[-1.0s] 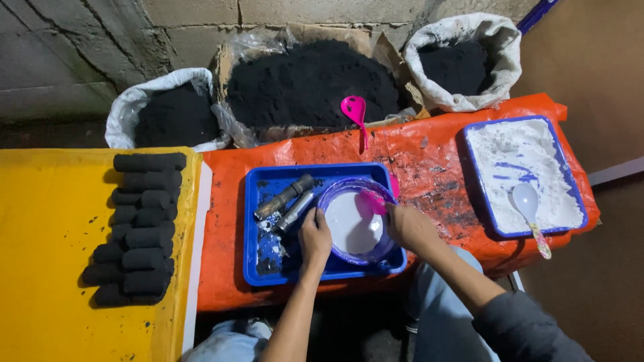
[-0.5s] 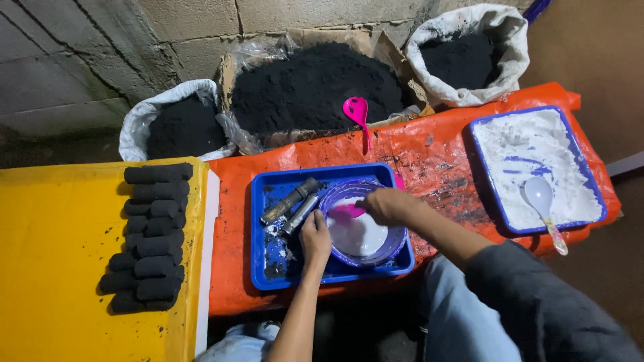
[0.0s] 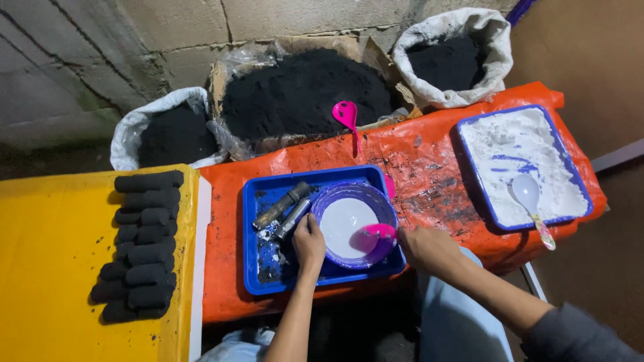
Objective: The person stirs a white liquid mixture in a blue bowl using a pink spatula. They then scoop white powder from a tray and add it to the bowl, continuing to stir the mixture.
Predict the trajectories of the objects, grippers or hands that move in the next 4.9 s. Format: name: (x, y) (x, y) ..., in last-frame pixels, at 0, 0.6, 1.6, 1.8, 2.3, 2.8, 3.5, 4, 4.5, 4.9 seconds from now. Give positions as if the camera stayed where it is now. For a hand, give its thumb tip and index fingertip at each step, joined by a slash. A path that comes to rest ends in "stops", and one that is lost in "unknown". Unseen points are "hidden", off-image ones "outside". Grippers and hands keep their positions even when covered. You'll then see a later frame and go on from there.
pink spatula: (379, 232) (349, 220) (358, 239) (351, 218) (382, 242) (353, 240) (382, 237) (346, 225) (375, 231) (381, 211)
right hand: (403, 248)/(409, 245) (372, 232)/(375, 232) (380, 252)/(388, 259) (374, 231)/(379, 237) (408, 259)/(412, 263) (371, 243)/(385, 252) (407, 255)/(414, 261) (369, 238)/(376, 244) (406, 246)/(409, 243) (397, 228)/(407, 236)

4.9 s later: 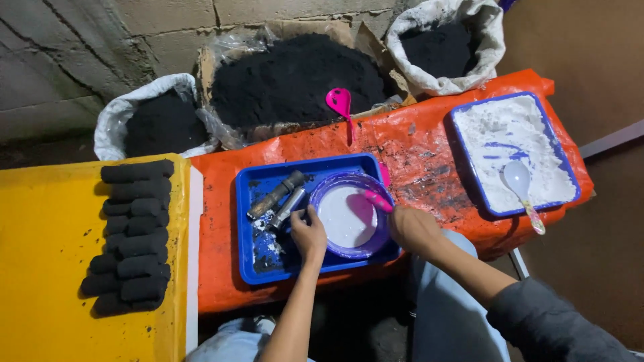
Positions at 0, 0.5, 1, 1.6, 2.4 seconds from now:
pink spatula: (376, 200) (351, 195) (349, 240) (353, 198) (378, 209)
right hand: (392, 216)/(402, 225) (372, 214)/(375, 219) (375, 254)/(370, 238) (363, 217)/(368, 216) (391, 233)/(394, 227)

